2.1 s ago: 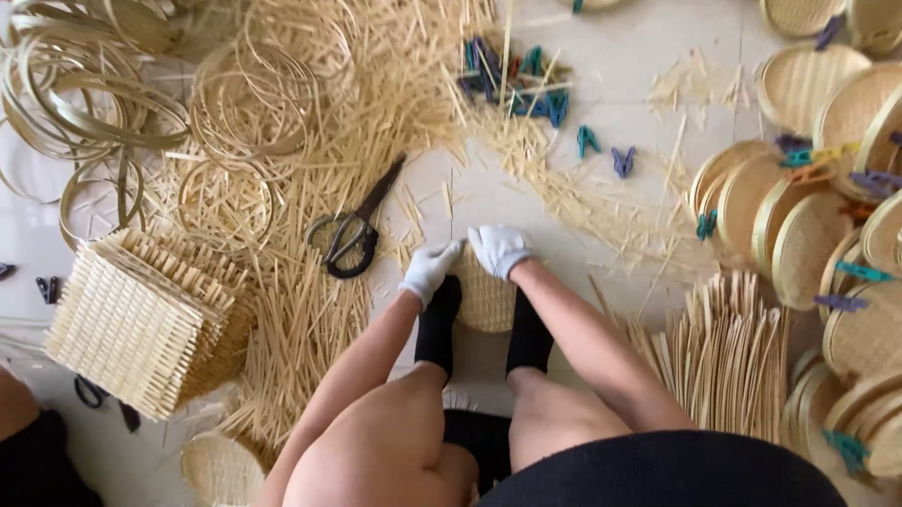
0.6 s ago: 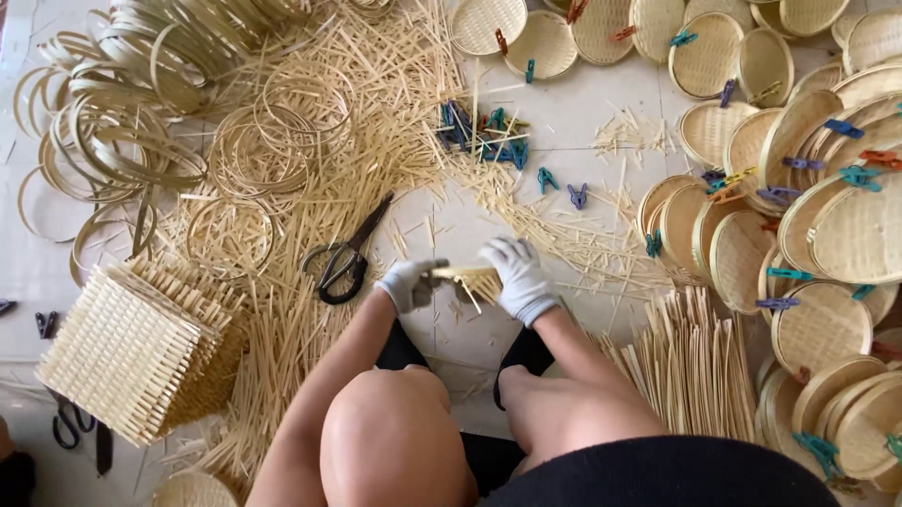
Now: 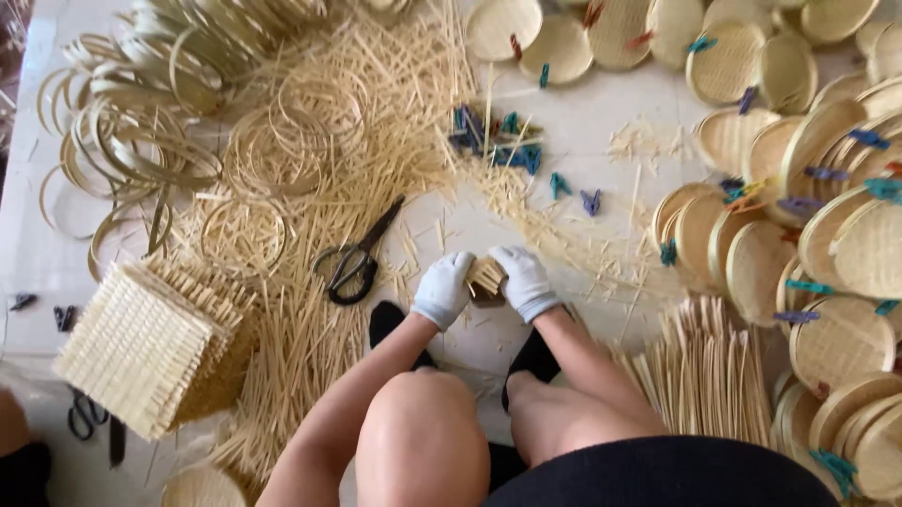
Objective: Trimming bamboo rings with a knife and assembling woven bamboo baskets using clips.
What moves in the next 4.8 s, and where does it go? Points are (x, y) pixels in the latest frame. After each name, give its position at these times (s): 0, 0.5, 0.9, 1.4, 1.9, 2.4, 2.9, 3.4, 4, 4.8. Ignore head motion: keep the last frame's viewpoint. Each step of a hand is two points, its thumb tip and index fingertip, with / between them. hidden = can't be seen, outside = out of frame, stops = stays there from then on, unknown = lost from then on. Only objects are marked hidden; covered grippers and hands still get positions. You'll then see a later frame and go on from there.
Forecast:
large black scissors: (359, 256) (359, 256) (359, 256) (359, 256) (359, 256) (359, 256) (359, 256) (359, 256) (359, 256) (373, 239)
round wooden mold with block handle: (486, 286) (476, 266) (490, 268) (488, 193) (479, 250) (494, 235) stops
round woven bamboo tray: (485, 272) (473, 260) (493, 266) (482, 194) (477, 248) (493, 235) stops
left hand: (466, 273)/(473, 258) (448, 259)/(446, 250) (470, 302)/(456, 307) (421, 318)/(423, 303) (433, 291)/(447, 257) (463, 291)/(479, 279) (460, 293)/(476, 279) (464, 297)/(480, 282) (466, 294)/(486, 276) (359, 256)/(354, 248)
right hand: (503, 270)/(491, 251) (489, 261)/(493, 224) (484, 284)/(496, 240) (470, 214)/(502, 162) (465, 250)/(477, 208) (458, 277)/(457, 250) (471, 263)/(461, 249) (475, 263)/(473, 248) (488, 261)/(478, 255) (560, 308)/(567, 295)

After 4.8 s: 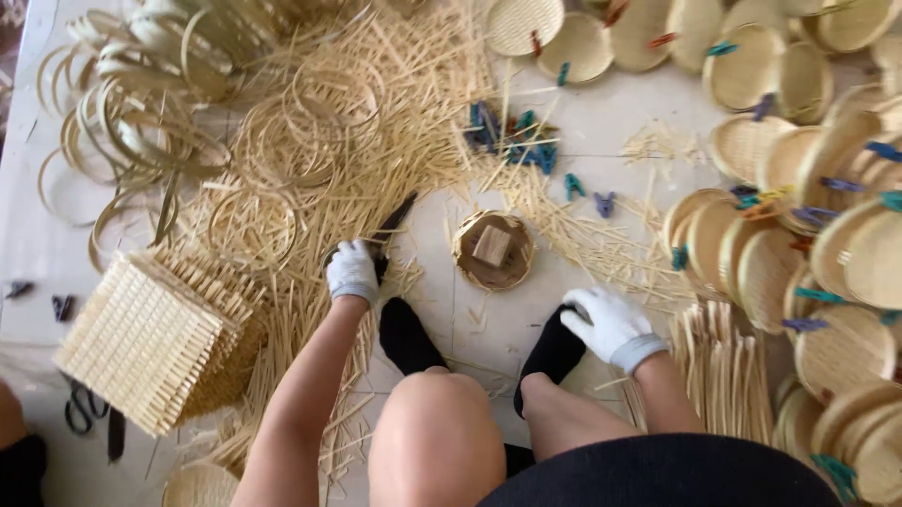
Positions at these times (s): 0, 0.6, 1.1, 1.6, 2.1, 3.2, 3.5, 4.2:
large black scissors: (378, 242) (357, 208) (366, 193) (438, 227) (430, 256) (441, 272) (454, 271) (449, 273)
round wooden mold with block handle: (493, 249) (493, 249) (493, 249) (493, 249) (510, 248) (500, 228) (506, 243) (515, 234)
round woven bamboo tray: (492, 249) (492, 249) (492, 249) (492, 249) (514, 254) (511, 234) (518, 254) (523, 247)
left hand: (362, 260)/(357, 251) (378, 231)/(368, 228) (405, 201)/(387, 211) (444, 250)/(430, 254) (435, 272)/(426, 262) (448, 286)/(436, 291) (454, 288)/(448, 282) (453, 290)/(440, 291)
right hand: (566, 314)/(572, 301) (671, 360)/(674, 343) (591, 314)/(587, 299) (544, 272)/(533, 267) (530, 263)/(531, 241) (516, 252)/(540, 189) (518, 273)/(525, 228) (529, 263)/(529, 222)

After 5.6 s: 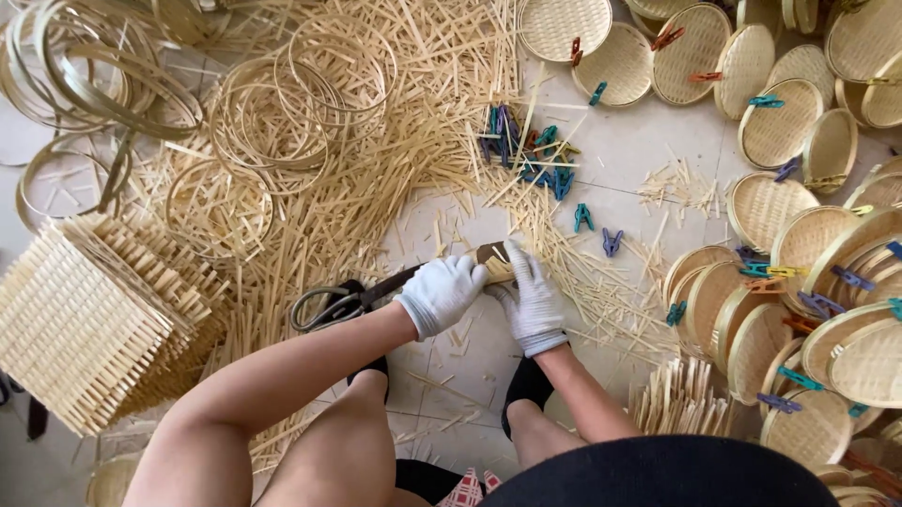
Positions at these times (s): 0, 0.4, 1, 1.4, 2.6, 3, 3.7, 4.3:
large black scissors: (364, 297) (364, 297) (355, 292) (420, 308) (454, 307) (428, 321) (430, 317) (433, 316)
round wooden mold with block handle: (488, 259) (487, 258) (506, 258) (523, 256) (516, 259) (504, 268) (496, 273) (491, 277)
round woven bamboo tray: (493, 272) (492, 271) (508, 273) (529, 272) (530, 275) (517, 284) (505, 290) (503, 290)
left hand: (476, 295)/(475, 281) (466, 296)/(470, 280) (332, 326)/(326, 296) (420, 321)/(401, 317) (458, 318)/(446, 307) (428, 331)/(417, 322) (422, 331)/(414, 322) (415, 327)/(411, 318)
right hand: (490, 289)/(503, 246) (490, 289)/(500, 255) (518, 288)/(541, 252) (531, 291)/(555, 232) (521, 290)/(558, 221) (511, 302)/(533, 247) (507, 305)/(531, 248) (506, 308)/(520, 265)

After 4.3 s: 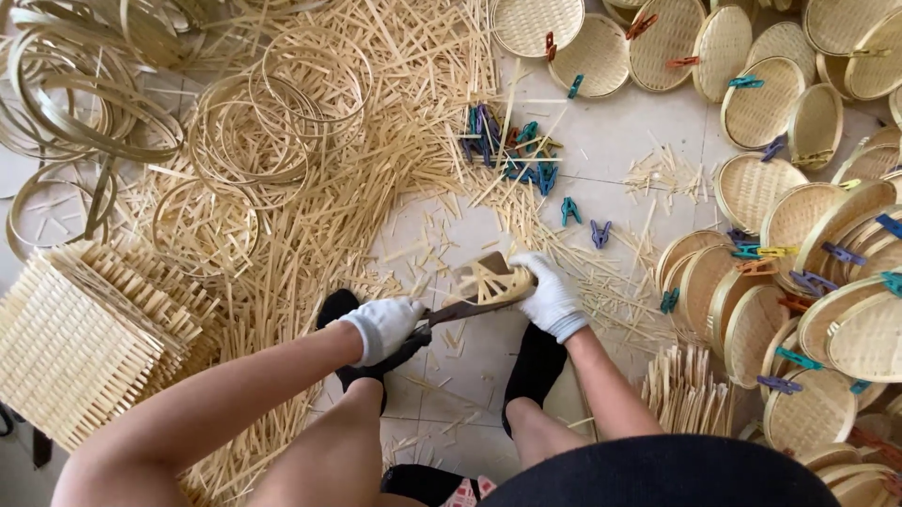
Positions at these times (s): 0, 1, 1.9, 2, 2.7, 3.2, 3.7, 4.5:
large black scissors: (430, 318) (411, 321) (427, 307) (426, 307) (412, 323) (417, 318) (420, 322) (412, 328)
round woven bamboo tray: (499, 289) (492, 284) (511, 265) (514, 265) (504, 277) (507, 273) (502, 285) (498, 288)
left hand: (413, 331)/(409, 322) (406, 333)/(397, 325) (432, 322)/(417, 308) (431, 323)/(414, 310) (406, 332)/(396, 324) (409, 329)/(400, 325) (406, 335)/(399, 334) (409, 337)/(397, 334)
right hand: (503, 307)/(515, 263) (493, 302)/(504, 259) (493, 296)/(520, 242) (491, 291)/(529, 234) (493, 297)/(539, 223) (497, 289)/(538, 226) (497, 297)/(528, 238) (494, 302)/(510, 268)

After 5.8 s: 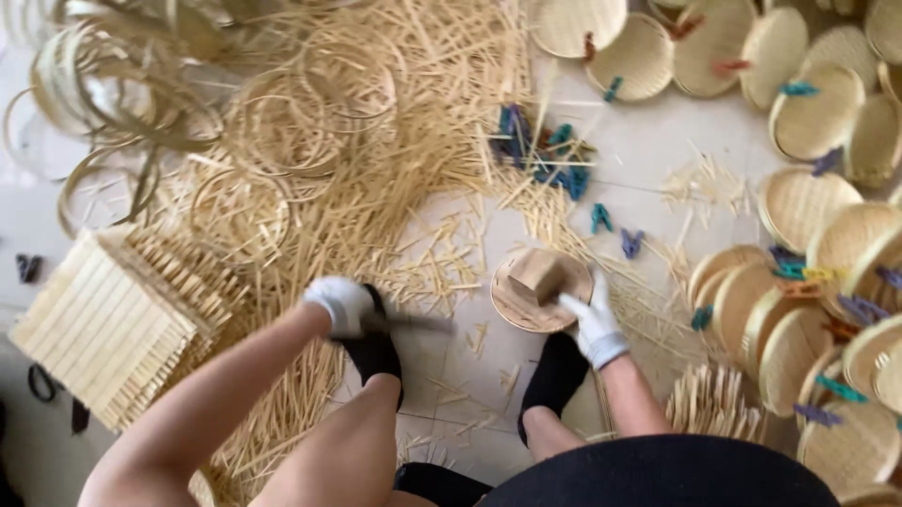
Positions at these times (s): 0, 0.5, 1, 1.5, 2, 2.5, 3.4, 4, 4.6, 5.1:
large black scissors: (378, 323) (361, 235) (354, 240) stops
round wooden mold with block handle: (540, 286) (505, 288) (505, 288) (505, 288) (498, 266) (494, 286) (488, 294) (485, 299) (495, 289) (492, 260)
round woven bamboo tray: (541, 294) (504, 291) (504, 291) (504, 291) (498, 271) (495, 287) (489, 294) (488, 299) stops
left hand: (375, 328)/(364, 322) (358, 258)/(337, 243) (359, 371)/(353, 345) (429, 331)/(423, 312) (478, 272)/(487, 239) (493, 247)/(489, 248) (495, 250)/(490, 258) (494, 252)/(492, 262) (503, 323)/(529, 290) (498, 277)/(506, 237)
right hand: (559, 297)/(581, 259) (567, 320)/(573, 299) (631, 409)/(637, 377) (585, 367)/(589, 336) (515, 258)/(519, 242) (518, 259)/(518, 256) (517, 260)/(513, 265) (518, 270)/(508, 270) (526, 268)/(523, 264) (524, 269)/(523, 258)

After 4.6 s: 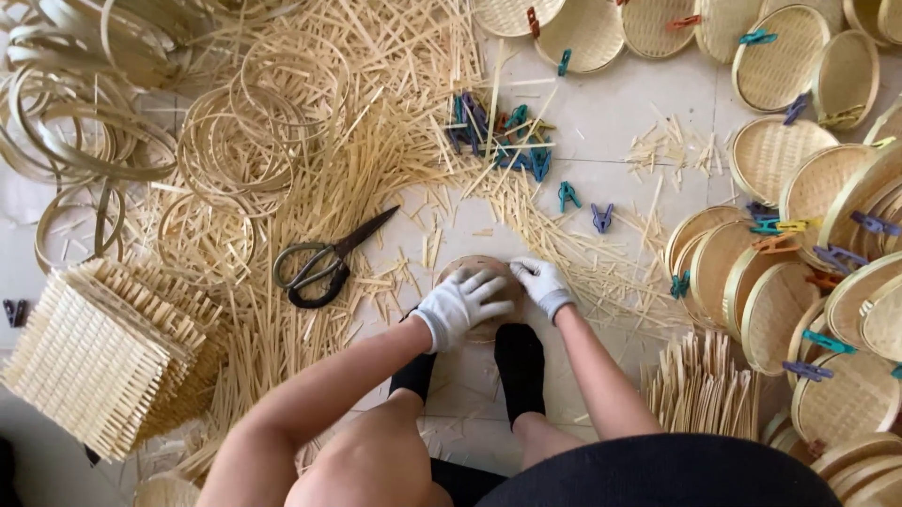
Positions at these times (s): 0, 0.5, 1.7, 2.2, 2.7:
round wooden mold with block handle: (476, 294) (469, 266) (381, 176) stops
left hand: (486, 328)/(509, 292) (475, 283)/(477, 243) (475, 259)/(473, 252) (461, 258)/(460, 253) (455, 251)/(452, 248)
right hand: (514, 267)/(512, 263) (512, 269)/(510, 257) (500, 265)/(502, 259) (487, 255)/(494, 258) (508, 292)/(520, 292)

